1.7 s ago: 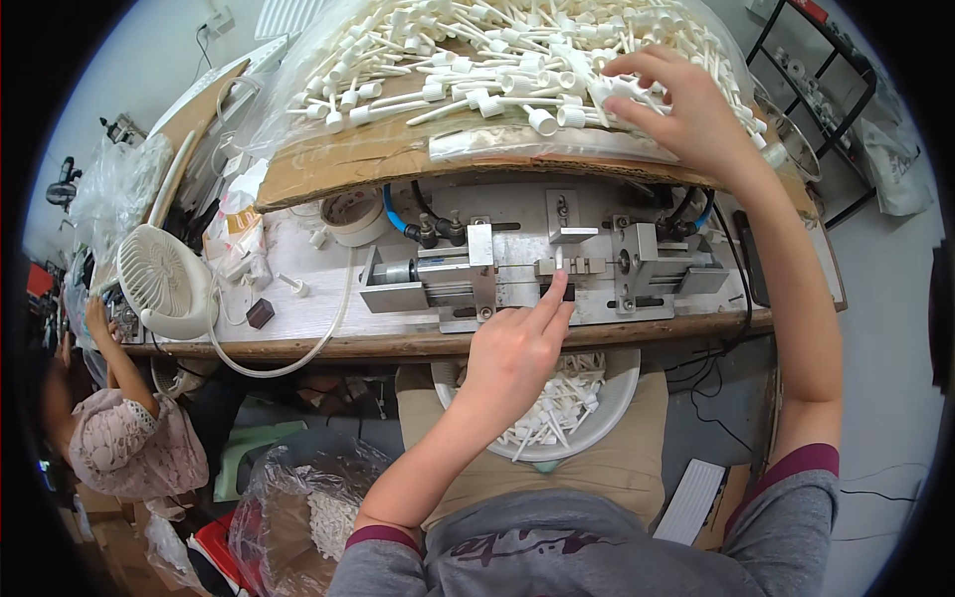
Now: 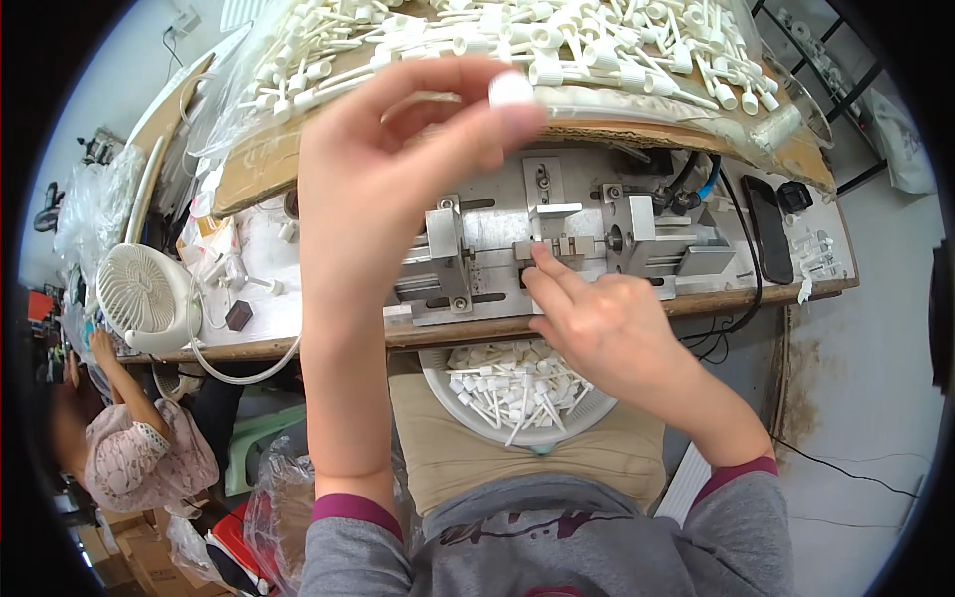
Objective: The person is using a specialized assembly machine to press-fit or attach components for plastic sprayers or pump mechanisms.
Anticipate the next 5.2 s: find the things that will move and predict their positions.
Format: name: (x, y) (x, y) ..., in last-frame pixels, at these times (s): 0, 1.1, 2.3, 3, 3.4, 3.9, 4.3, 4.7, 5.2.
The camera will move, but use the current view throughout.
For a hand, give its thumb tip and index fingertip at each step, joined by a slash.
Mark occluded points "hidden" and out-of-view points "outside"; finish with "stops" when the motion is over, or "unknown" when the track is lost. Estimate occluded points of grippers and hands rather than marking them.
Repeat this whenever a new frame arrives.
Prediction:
white plastic capped stem: (510, 93) (536, 234) (542, 243) hidden hidden hidden hidden hidden hidden
white plastic capped stem: hidden (650, 33) (622, 256) (541, 240) hidden hidden hidden hidden hidden
white plastic capped stem: hidden hidden hidden (462, 60) (540, 254) (536, 236) (536, 231) hidden hidden
bunch of white plastic stems: hidden hidden hidden hidden hidden (585, 23) (643, 9) (612, 139) (683, 172)
white plastic capped stem: hidden hidden hidden hidden hidden hidden hidden (556, 98) (532, 293)
left hand: (511, 128)/(505, 88) (547, 319)/(544, 285) (558, 310)/(554, 273) (468, 69)/(449, 58) (548, 310)/(551, 266) (547, 317)/(546, 290) (548, 318)/(546, 289) (538, 138)/(534, 99) (536, 340)/(540, 300)
right hand: (550, 316)/(542, 281) (652, 51)/(656, 30) (625, 304)/(632, 269) (557, 320)/(553, 293) (612, 41)/(633, 17) (586, 51)/(609, 28) (622, 32)/(636, 19) (613, 139)/(601, 115) (678, 149)/(664, 113)

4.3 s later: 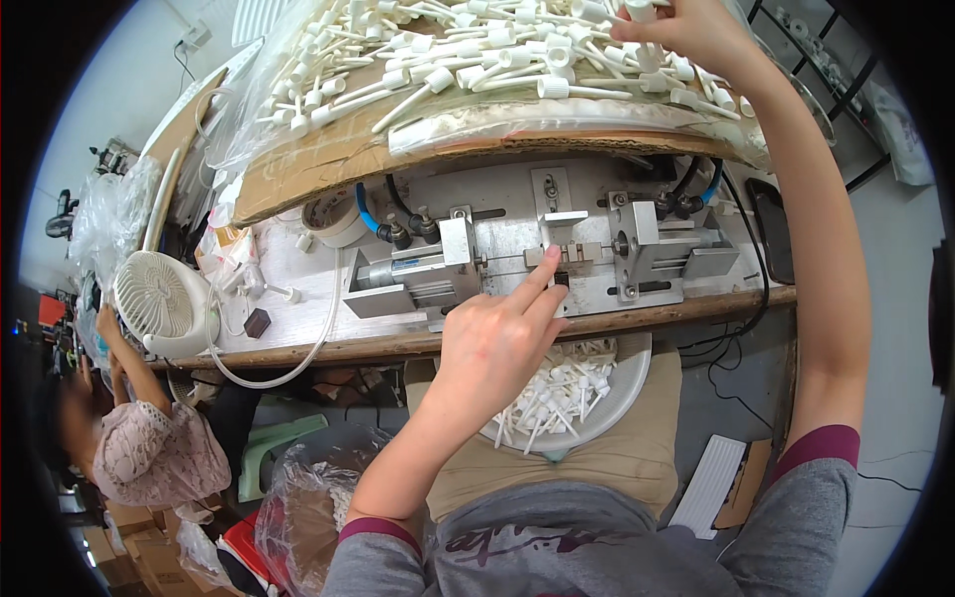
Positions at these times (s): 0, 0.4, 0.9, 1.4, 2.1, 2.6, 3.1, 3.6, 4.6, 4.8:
bunch of white plastic stems: (642, 18) (614, 148) (682, 177) (666, 259) (666, 267) (650, 296) (675, 257) (612, 280) (549, 252) (551, 271)
white plastic capped stem: hidden (559, 109) (542, 299) (549, 245) hidden hidden hidden hidden hidden hidden
white plastic capped stem: hidden hidden hidden hidden hidden hidden (552, 251) (552, 277) hidden hidden
white plastic capped stem: hidden hidden hidden hidden hidden hidden hidden hidden (550, 73) (473, 140)
left hand: (559, 323)/(556, 295) (541, 149)/(538, 111) (547, 344)/(550, 305) (557, 324)/(561, 295) (554, 333)/(558, 300) (579, 343)/(587, 297) (554, 330)/(558, 302) (556, 251)/(561, 215) (532, 101)/(522, 67) (496, 194)/(489, 135)
right hand: (623, 42)/(636, 28) (615, 147)/(602, 124) (677, 154)/(661, 120) (667, 258)/(655, 211) (644, 259)/(645, 232) (629, 286)/(631, 285) (726, 246)/(642, 222) (607, 334)/(612, 296) (564, 327)/(558, 304) (563, 321)/(572, 295)

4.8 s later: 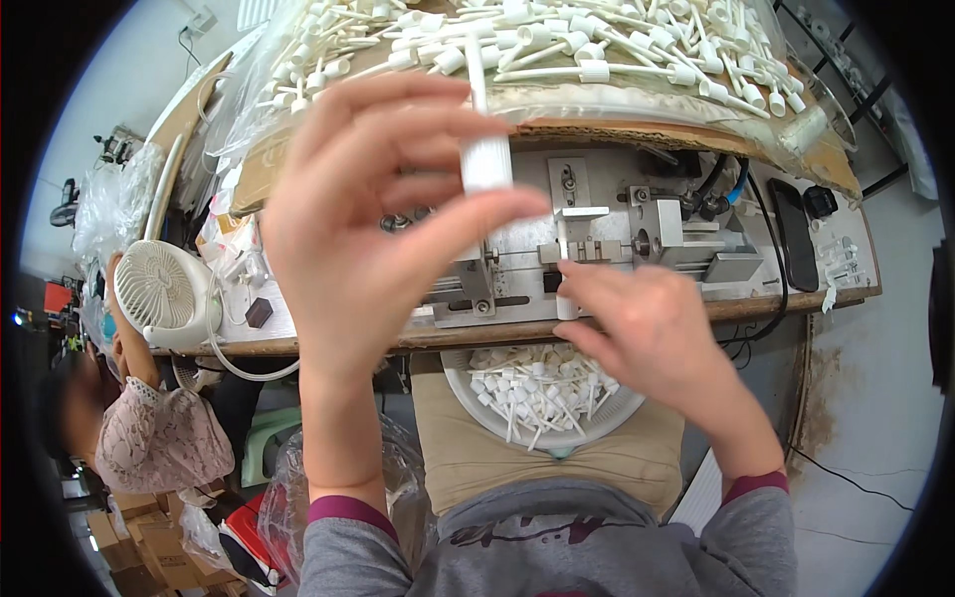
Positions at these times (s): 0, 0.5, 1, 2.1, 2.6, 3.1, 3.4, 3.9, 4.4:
white plastic capped stem: (482, 127) (562, 240) (561, 241) hidden hidden hidden hidden hidden hidden
bunch of white plastic stems: hidden hidden hidden (698, 292) (696, 309) (695, 288) (681, 253) (720, 256) (591, 296)
white plastic capped stem: hidden hidden hidden (565, 243) (566, 280) hidden hidden hidden hidden
white plastic capped stem: hidden hidden hidden hidden (584, 308) (560, 245) (564, 278) hidden hidden
white plastic capped stem: hidden hidden hidden hidden hidden hidden (645, 347) (567, 241) hidden
left hand: (507, 188)/(501, 122) (563, 324)/(566, 298) (566, 323)/(568, 297) (566, 322)/(573, 294) (584, 378)/(591, 328) (575, 330)/(580, 295) (612, 406)/(634, 369) (571, 325)/(572, 295) (595, 346)/(604, 299)
right hand: (575, 322)/(585, 295) (470, 42)/(454, 11) (495, 12)/(498, 4) (684, 246)/(678, 225) (672, 256)/(669, 217) (673, 267)/(660, 279) (663, 260)/(638, 276) (714, 253)/(664, 270) (612, 245)/(571, 242)

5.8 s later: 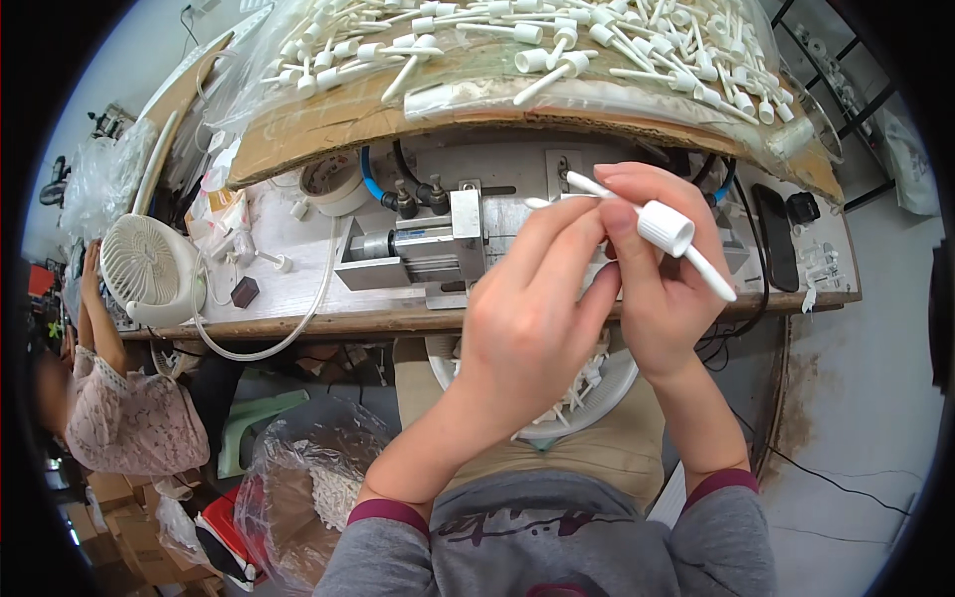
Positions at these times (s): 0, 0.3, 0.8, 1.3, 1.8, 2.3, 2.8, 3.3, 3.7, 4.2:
bunch of white plastic stems: (660, 227) (687, 268) (665, 304) (648, 318) (703, 261) (671, 263) (558, 236) (559, 256) hidden hidden
white plastic capped stem: (543, 204) (563, 243) (556, 239) (559, 235) hidden hidden hidden hidden hidden hidden
white plastic capped stem: hidden hidden hidden hidden hidden hidden (400, 74) (478, 150) (555, 237) hidden
bunch of white plastic stems: hidden hidden hidden hidden hidden hidden hidden hidden (534, 56) (588, 242)
left hand: (611, 270)/(610, 214) (580, 319)/(577, 278) (563, 311)/(567, 277) (581, 322)/(580, 281) (556, 317)/(561, 289) (558, 263)/(555, 219) (390, 51)/(380, 37) (495, 184)/(484, 138) (554, 312)/(560, 285) (564, 293)/(558, 228)
right hand: (607, 203)/(621, 177) (654, 245)/(658, 216) (638, 291)/(654, 261) (641, 309)/(643, 277) (665, 274)/(674, 225) (659, 322)/(675, 271) (573, 311)/(571, 293) (582, 233)/(580, 201) (573, 59)/(564, 54) (599, 244)/(585, 208)

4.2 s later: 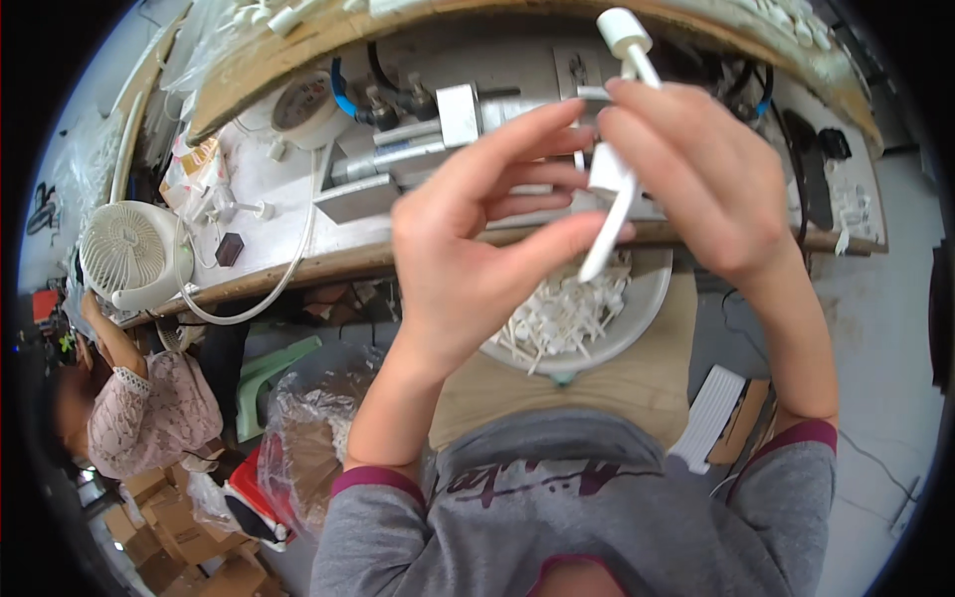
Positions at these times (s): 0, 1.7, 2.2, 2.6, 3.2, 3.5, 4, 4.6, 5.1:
bunch of white plastic stems: (622, 142) (749, 176) (579, 148) (577, 169) hidden hidden hidden hidden hidden
white plastic capped stem: hidden (576, 140) (553, 245) hidden hidden hidden hidden hidden hidden
white plastic capped stem: hidden outside outside (570, 5) (573, 132) (573, 130) (554, 283) hidden hidden
bunch of white plastic stems: hidden hidden hidden hidden outside outside (670, 163) (731, 235) (679, 248)
left hand: (592, 207)/(581, 124) (585, 227)/(593, 186) outside (572, 83)/(588, 13) (575, 227)/(580, 195) (580, 224)/(582, 194) (560, 188)/(563, 102) (589, 223)/(586, 190) (626, 246)/(629, 185)
right hand: (634, 146)/(618, 97) (717, 241)/(754, 176) (603, 237)/(595, 206) (605, 216)/(602, 181) outside outside (676, 141)/(650, 104) (704, 207)/(698, 154) (663, 233)/(668, 187)

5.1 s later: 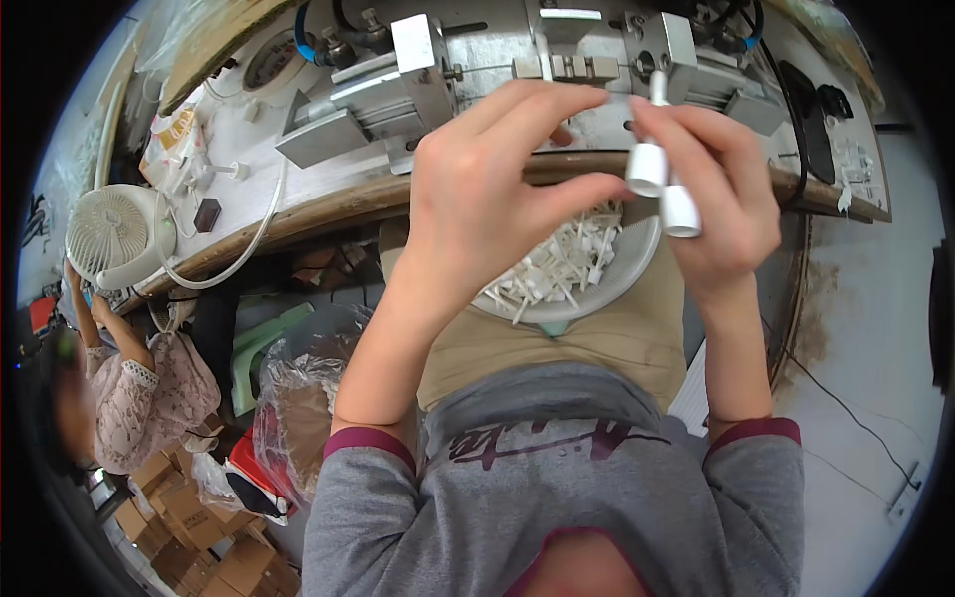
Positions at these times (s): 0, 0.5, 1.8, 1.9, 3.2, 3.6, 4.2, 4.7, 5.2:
bunch of white plastic stems: (661, 172) (678, 186) (547, 74) (547, 78) (542, 68) (543, 78) hidden hidden hidden
white plastic capped stem: hidden hidden outside outside (468, 54) (515, 108) (539, 62) hidden hidden
bunch of white plastic stems: hidden hidden hidden hidden hidden hidden hidden outside (771, 85)
white plastic capped stem: hidden hidden hidden hidden hidden hidden hidden (581, 56) (546, 74)
left hand: (603, 176)/(601, 107) (563, 175)/(566, 126) outside outside (468, 135)/(438, 11) (527, 179)/(517, 124) (560, 163)/(555, 125) (584, 131)/(566, 40) (561, 166)/(562, 127)
right hand: (644, 160)/(644, 108) (636, 132)/(628, 86) (579, 156)/(564, 129) (576, 155)/(563, 128) (570, 155)/(561, 124) unknown

